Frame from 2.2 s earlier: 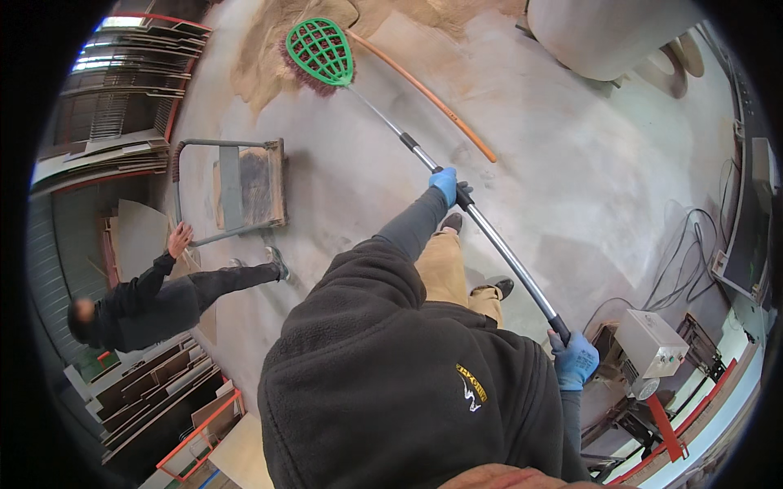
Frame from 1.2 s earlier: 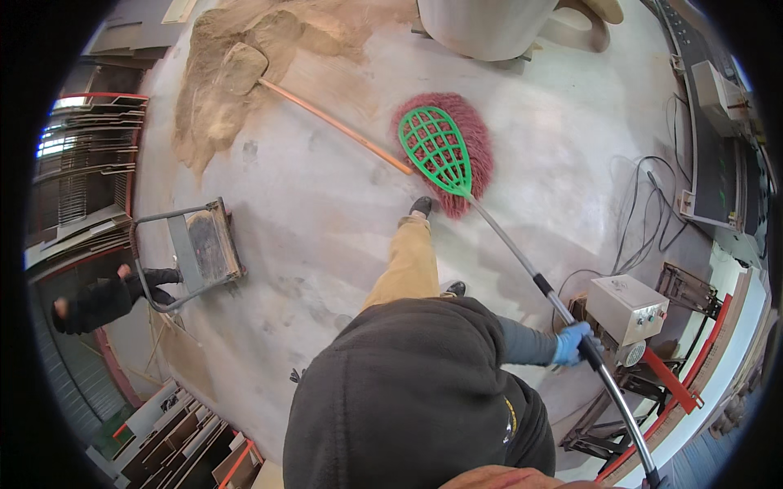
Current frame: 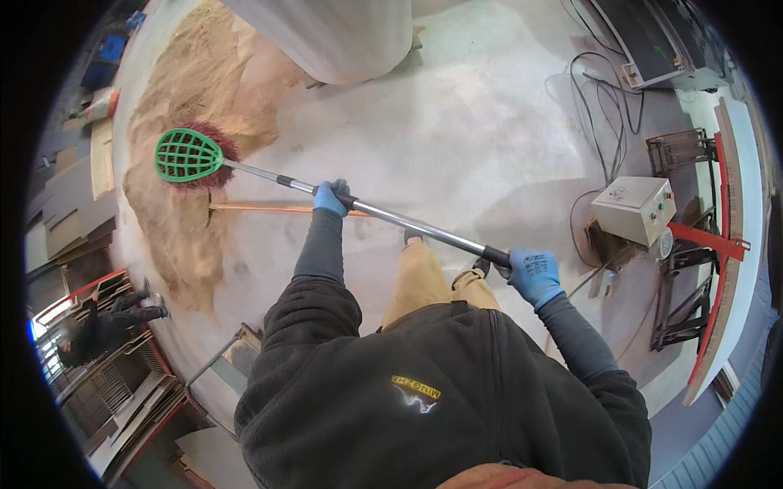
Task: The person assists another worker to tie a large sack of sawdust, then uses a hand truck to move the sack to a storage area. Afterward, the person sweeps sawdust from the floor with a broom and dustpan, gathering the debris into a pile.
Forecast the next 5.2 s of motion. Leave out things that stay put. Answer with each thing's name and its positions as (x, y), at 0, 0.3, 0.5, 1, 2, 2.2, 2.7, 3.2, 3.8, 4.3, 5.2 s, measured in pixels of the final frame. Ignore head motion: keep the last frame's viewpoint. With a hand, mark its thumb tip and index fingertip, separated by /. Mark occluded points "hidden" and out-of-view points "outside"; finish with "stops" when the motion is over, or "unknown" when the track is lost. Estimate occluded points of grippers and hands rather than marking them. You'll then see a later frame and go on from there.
dust mop with green head and metal pole: (294, 183) (366, 215) (431, 234) (463, 226) (320, 159) (328, 161) (244, 114) (282, 121) (235, 117) (257, 154) (397, 251)
left hand: (333, 186)/(340, 184) (408, 211)/(415, 211) (483, 244)/(488, 246) (518, 238)/(522, 238) (371, 176)/(374, 181) (374, 183)/(377, 188) (281, 130)/(282, 133) (326, 141)/(325, 146) (275, 133)/(274, 137) (291, 165)/(298, 165) (436, 252)/(448, 251)
right hand: (506, 270)/(518, 265) (570, 323)/(583, 322) (607, 353)/(618, 354) (649, 352)/(663, 351) (513, 311)/(534, 311) (494, 318)/(512, 320) (351, 193)/(367, 207) (412, 242)/(438, 250) (355, 199)/(371, 210) (426, 246)/(440, 246) (562, 388)/(570, 394)

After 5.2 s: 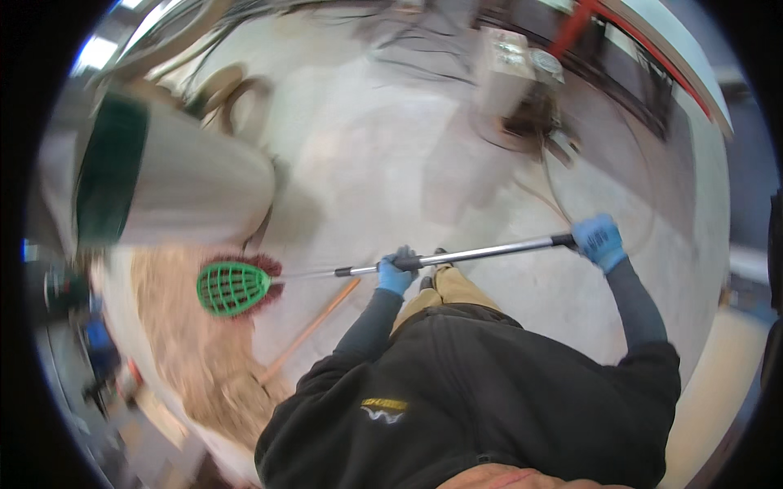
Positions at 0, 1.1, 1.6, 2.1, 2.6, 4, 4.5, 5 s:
dust mop with green head and metal pole: (352, 271) (535, 256) (676, 185) (738, 231) (745, 235) (723, 248) (675, 328) (675, 328)
left hand: (392, 253)/(401, 245) (538, 258)/(553, 257) (671, 205)/(682, 222) (728, 247)/(729, 264) (740, 257)/(740, 270) (719, 291)/(721, 292) (716, 350)/(711, 351) (689, 338)/(683, 330)
right hand: (569, 239)/(581, 236) (710, 268)/(716, 263) (769, 232)/(771, 224) unknown

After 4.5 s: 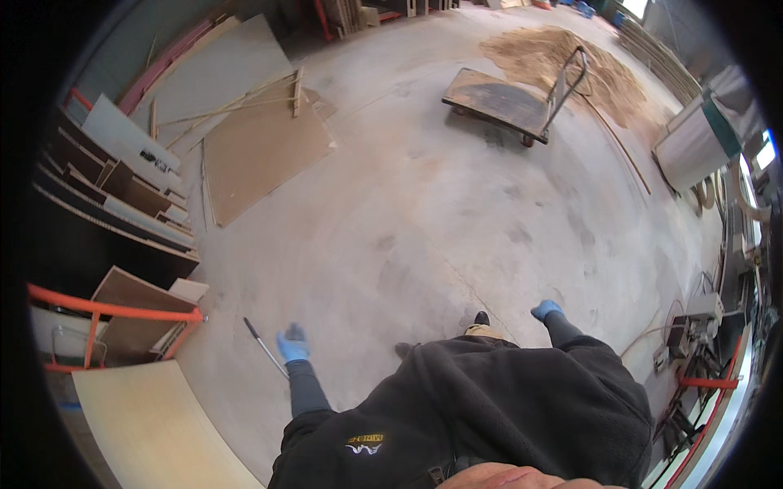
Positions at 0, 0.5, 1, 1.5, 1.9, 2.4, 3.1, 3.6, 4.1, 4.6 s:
flat platform cart with metal handle: (502, 103) (502, 103) (502, 103) (502, 103) (569, 62) (560, 60) (582, 62) (584, 60) (583, 72) (587, 52)
left hand: (276, 334)/(290, 325) (427, 284)/(428, 293) (459, 225)/(454, 238) (559, 110)/(553, 113) (587, 63)/(577, 54) (577, 54)/(570, 54) (588, 65)/(583, 65) (589, 65)/(583, 62) (588, 66)/(584, 64) (593, 56)/(589, 55)
right hand: (533, 311)/(540, 310) (556, 301)/(557, 302) (583, 251)/(582, 256) (604, 253)/(603, 260) (632, 205)/(631, 211) (642, 167)/(641, 173) (643, 119)/(642, 123) (630, 101)/(628, 105) (650, 138)/(651, 142) (613, 67)/(610, 66)

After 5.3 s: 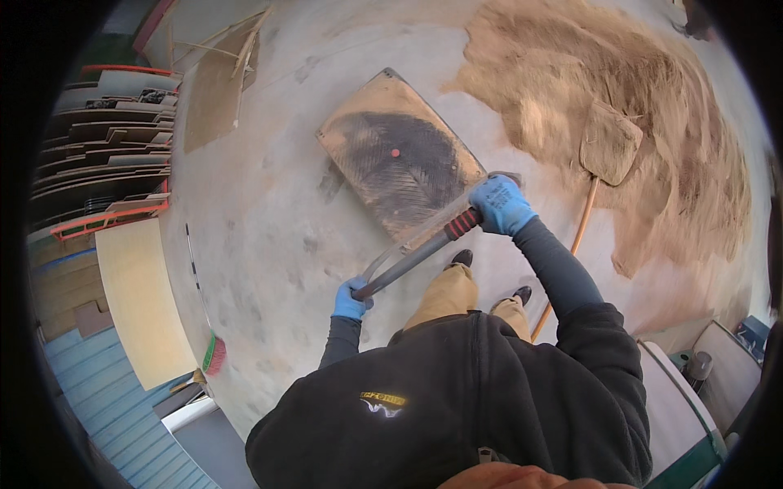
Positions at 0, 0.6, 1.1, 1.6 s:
flat platform cart with metal handle: (401, 165) (497, 121) (524, 116) (524, 114)
left hand: (355, 280)/(357, 280) (488, 176)/(494, 175) (594, 164)/(596, 164) (606, 166)/(607, 165)
right hand: (485, 213)/(482, 208) (607, 180)/(610, 173) (621, 187)/(626, 176) (622, 184)/(623, 177)

